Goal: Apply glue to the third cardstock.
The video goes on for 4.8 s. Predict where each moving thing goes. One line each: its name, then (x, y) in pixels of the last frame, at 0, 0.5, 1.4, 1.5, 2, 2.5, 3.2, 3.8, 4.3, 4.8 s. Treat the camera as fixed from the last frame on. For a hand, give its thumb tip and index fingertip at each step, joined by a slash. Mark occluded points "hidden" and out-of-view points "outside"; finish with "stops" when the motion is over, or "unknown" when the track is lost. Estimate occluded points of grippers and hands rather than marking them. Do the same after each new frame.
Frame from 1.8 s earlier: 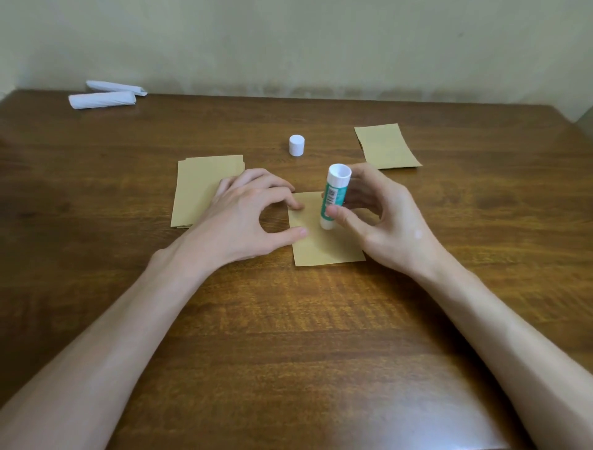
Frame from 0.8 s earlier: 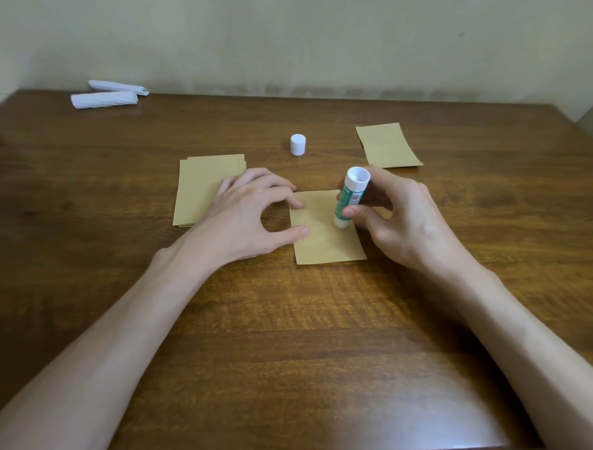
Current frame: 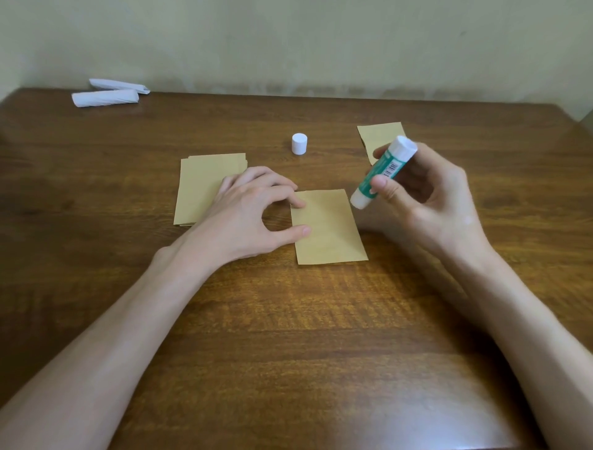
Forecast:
green and white glue stick: (384, 173) (335, 203) (351, 203) (354, 203) (363, 202) (384, 172) (334, 203) (353, 201) (379, 181) (331, 204)
right hand: (373, 181)/(375, 162) (322, 218)/(339, 192) (345, 215)/(349, 198) (350, 216)/(351, 197) (357, 215)/(362, 198) (370, 183)/(380, 169) (331, 215)/(332, 201) (351, 215)/(355, 203) (368, 190)/(371, 177) (326, 218)/(331, 188)

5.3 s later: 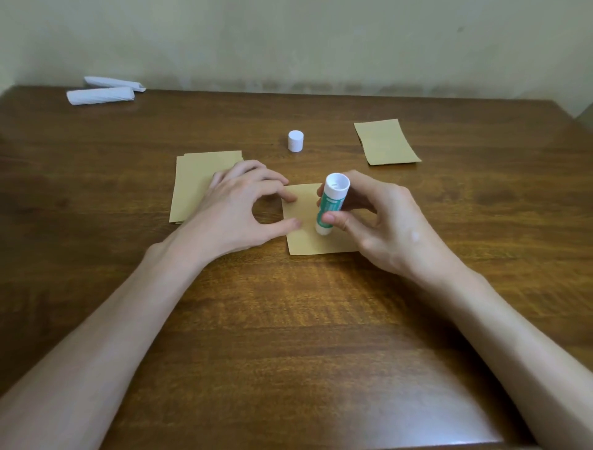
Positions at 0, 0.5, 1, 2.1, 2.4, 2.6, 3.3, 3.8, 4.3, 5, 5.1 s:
green and white glue stick: (331, 203) (344, 204) (354, 202) (338, 209) (349, 208) (353, 207) (367, 182) (331, 209) (341, 210) (356, 208) (357, 208)
right hand: (324, 213)/(327, 197) (339, 214)/(341, 200) (349, 212)/(353, 199) (329, 217)/(341, 201) (344, 217)/(348, 201) (348, 217)/(353, 202) (361, 187)/(368, 177) (316, 222)/(332, 201) (332, 219)/(339, 205) (347, 217)/(355, 205) (347, 218)/(355, 204)

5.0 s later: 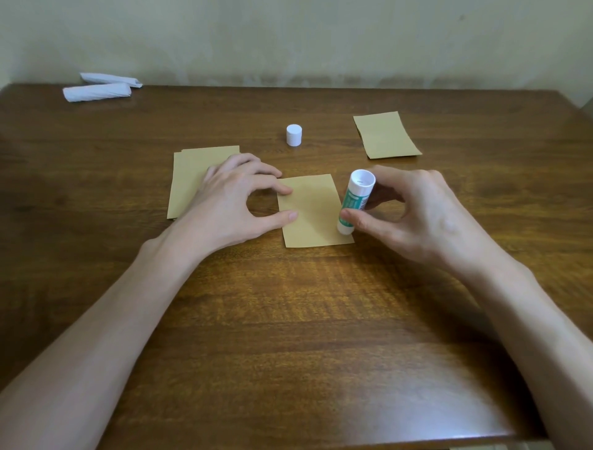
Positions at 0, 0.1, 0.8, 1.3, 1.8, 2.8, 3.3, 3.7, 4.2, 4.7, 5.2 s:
green and white glue stick: (355, 201) (355, 201) (333, 211) (335, 213) (345, 212) (393, 164) (335, 211) (350, 204) (311, 201) (303, 217) (306, 198)
right hand: (345, 210)/(353, 199) (346, 212)/(353, 198) (325, 224)/(326, 205) (327, 224)/(328, 211) (335, 221)/(342, 213) (382, 170)/(382, 160) (327, 225)/(324, 209) (341, 218)/(338, 203) (306, 215)/(299, 198) (294, 235)/(298, 217) (299, 211)/(298, 197)

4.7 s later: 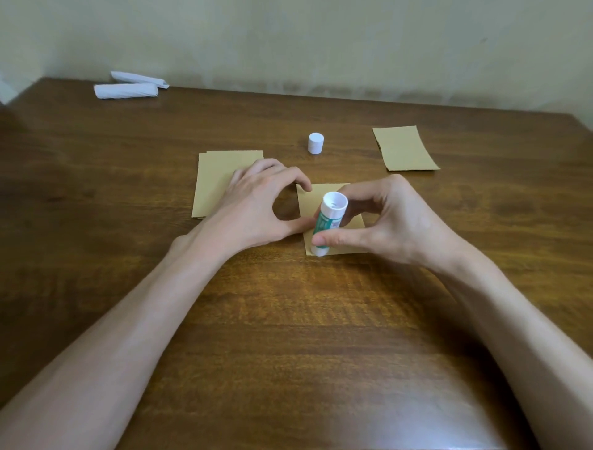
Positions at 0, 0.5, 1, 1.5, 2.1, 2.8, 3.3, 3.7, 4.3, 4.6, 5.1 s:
green and white glue stick: (328, 224) (331, 206) (324, 213) (373, 155) (317, 172) (316, 161) (351, 133) (349, 122) (331, 126) (312, 133) (309, 132)
left hand: (316, 219)/(310, 189) (314, 218)/(311, 187) (313, 216)/(310, 192) (319, 217)/(312, 181) (319, 217)/(302, 180) (317, 217)/(296, 169) (317, 219)/(300, 198) (319, 220)/(307, 198) (304, 186)/(307, 198) (274, 159)/(277, 180) (246, 169)/(238, 135)
right hand: (320, 240)/(322, 223) (324, 218)/(323, 204) (315, 227)/(317, 215) (369, 163)/(361, 146) (303, 185)/(321, 164) (302, 169)/(320, 147) (348, 134)/(360, 135) (352, 125)/(344, 127) (322, 138)/(334, 126) (305, 146)/(318, 132) (310, 145)/(327, 130)

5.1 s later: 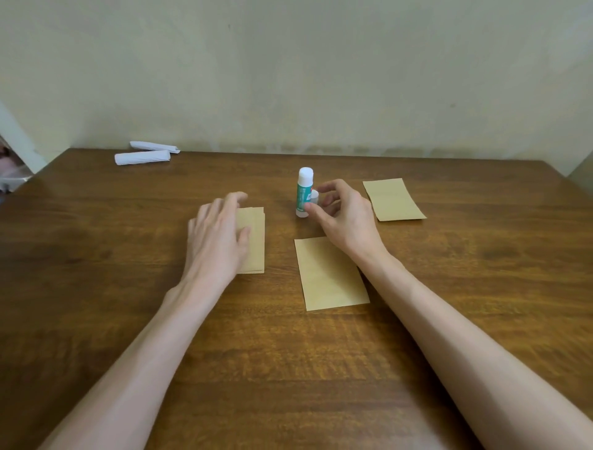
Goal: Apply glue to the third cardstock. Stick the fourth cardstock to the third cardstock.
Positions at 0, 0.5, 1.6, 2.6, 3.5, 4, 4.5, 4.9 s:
tan cardstock sheet: (232, 240) (232, 240) (325, 257) (332, 267) stops
left hand: (248, 227)/(241, 196) (215, 216)/(206, 203) (293, 222)/(293, 212) (270, 216)/(276, 203) (302, 257)/(304, 226) (280, 233)/(289, 220) (279, 232)/(289, 219) (285, 239)/(292, 223)
right hand: (306, 203)/(320, 188) (329, 210)/(336, 200) (341, 239)/(344, 244) (349, 247)/(355, 242) stops

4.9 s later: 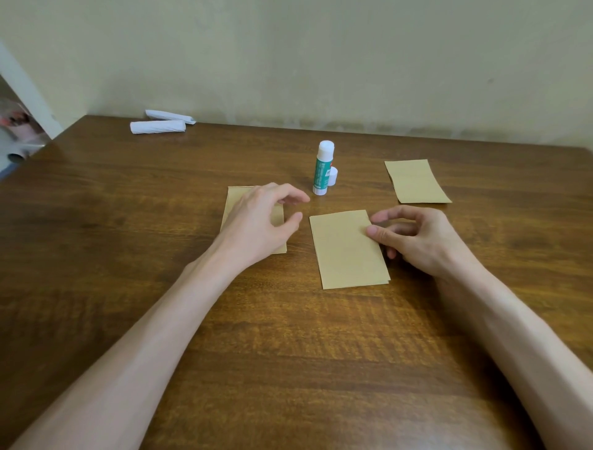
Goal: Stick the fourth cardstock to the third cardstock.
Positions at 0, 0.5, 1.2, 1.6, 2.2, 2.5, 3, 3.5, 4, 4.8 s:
left hand: (302, 215)/(309, 199) (303, 211)/(309, 195) (302, 211)/(310, 197) (303, 212)/(311, 196) (310, 222)/(315, 201) (306, 221)/(312, 198) (324, 237)/(326, 214) (331, 246)/(329, 220) (331, 247)/(328, 224) (313, 232)/(322, 188)
right hand: (369, 225)/(372, 220) (370, 226)/(374, 219) (369, 225)/(373, 219) (369, 224)/(372, 216) (367, 224)/(372, 217) (368, 224)/(372, 217) (368, 225)/(372, 218) (367, 225)/(373, 218) (372, 219)/(376, 215) (334, 235)/(325, 204)

